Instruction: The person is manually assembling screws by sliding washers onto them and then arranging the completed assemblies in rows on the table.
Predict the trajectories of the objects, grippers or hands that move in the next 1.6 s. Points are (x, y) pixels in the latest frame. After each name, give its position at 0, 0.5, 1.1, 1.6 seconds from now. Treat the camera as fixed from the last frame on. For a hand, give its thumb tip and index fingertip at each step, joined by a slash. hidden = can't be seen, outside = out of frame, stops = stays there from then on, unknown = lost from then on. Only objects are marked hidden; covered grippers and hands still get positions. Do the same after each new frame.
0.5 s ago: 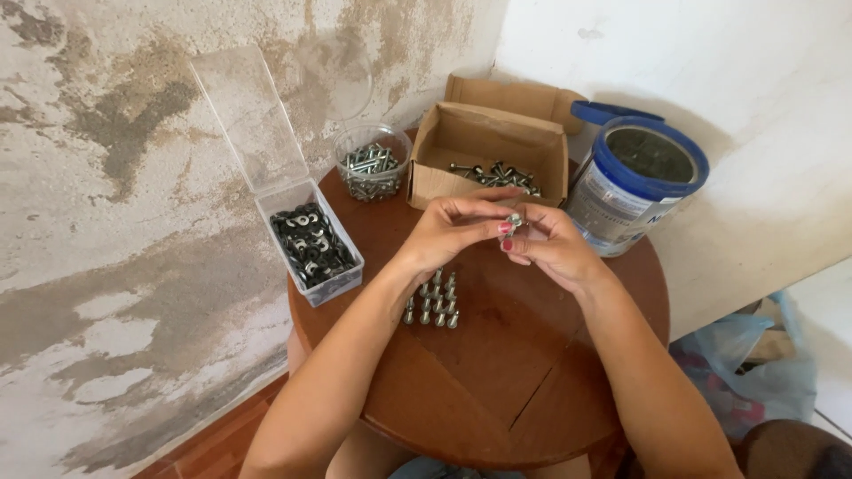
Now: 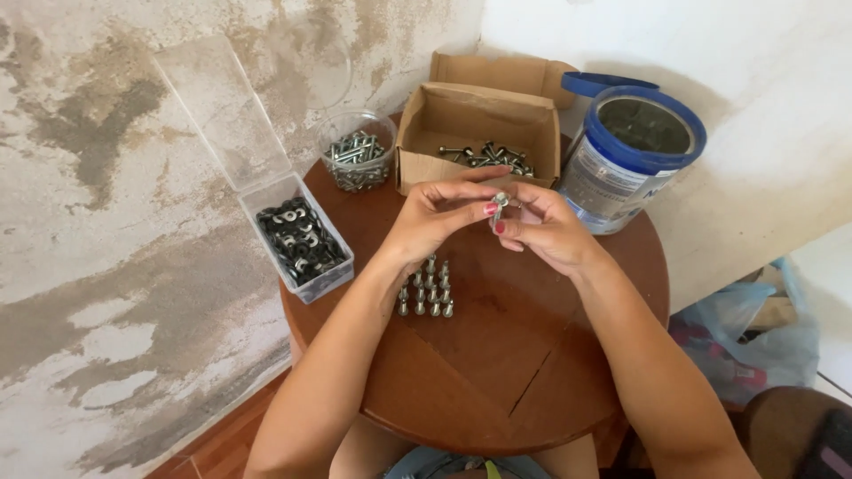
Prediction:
silver hex-head screw with washer: (499, 205) (374, 157) (471, 190) (523, 120)
left hand: (500, 208)/(502, 186) (388, 169)/(377, 144) (467, 197)/(471, 176) (443, 228)/(438, 180)
right hand: (494, 227)/(487, 198) (497, 211)/(495, 196) (471, 218)/(460, 205) (525, 137)/(534, 138)

